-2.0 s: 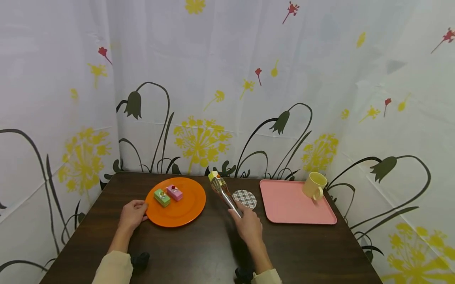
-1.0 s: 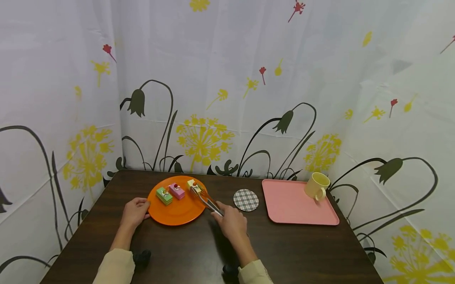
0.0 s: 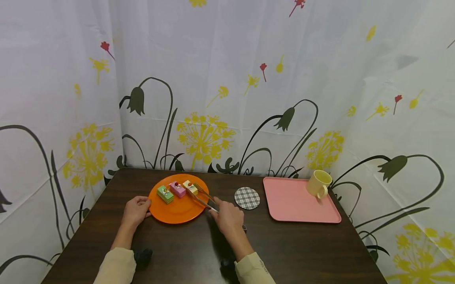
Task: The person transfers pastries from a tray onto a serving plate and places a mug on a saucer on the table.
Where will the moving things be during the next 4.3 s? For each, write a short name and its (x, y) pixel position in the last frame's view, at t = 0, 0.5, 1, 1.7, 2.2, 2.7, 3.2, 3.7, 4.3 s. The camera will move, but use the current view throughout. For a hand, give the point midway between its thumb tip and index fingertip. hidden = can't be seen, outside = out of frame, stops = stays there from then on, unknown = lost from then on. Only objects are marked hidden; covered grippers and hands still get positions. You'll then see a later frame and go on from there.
metal tongs: (211, 205) (212, 206) (222, 205) (254, 209) (286, 216) (304, 226) (306, 229) stops
right hand: (203, 202) (206, 203) (214, 203) (245, 206) (276, 213) (295, 223) (297, 229) (297, 231) (297, 235)

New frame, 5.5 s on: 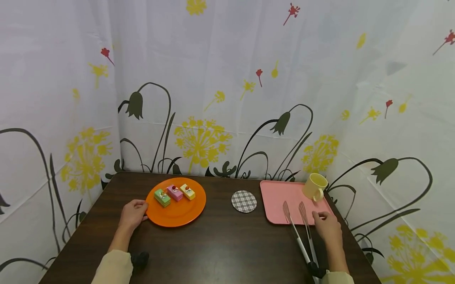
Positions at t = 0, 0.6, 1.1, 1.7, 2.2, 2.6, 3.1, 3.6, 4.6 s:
right hand: (305, 211) (315, 198) (307, 196) (308, 195) (307, 193) (304, 192) (306, 190) (314, 191) (315, 194)

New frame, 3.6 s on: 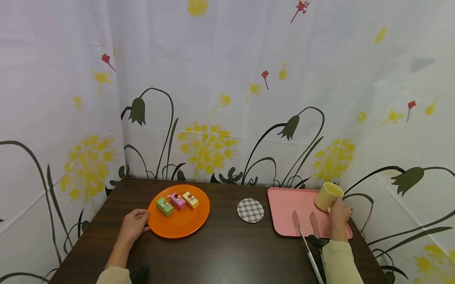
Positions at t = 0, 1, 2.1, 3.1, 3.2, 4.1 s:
yellow mug: (328, 196) (328, 198) (291, 193) (266, 197) (263, 198) (253, 200)
left hand: (142, 210) (142, 210) (142, 210) (202, 188) (212, 190) (230, 201)
right hand: (326, 201) (327, 204) (295, 198) (270, 200) (267, 200) (255, 202)

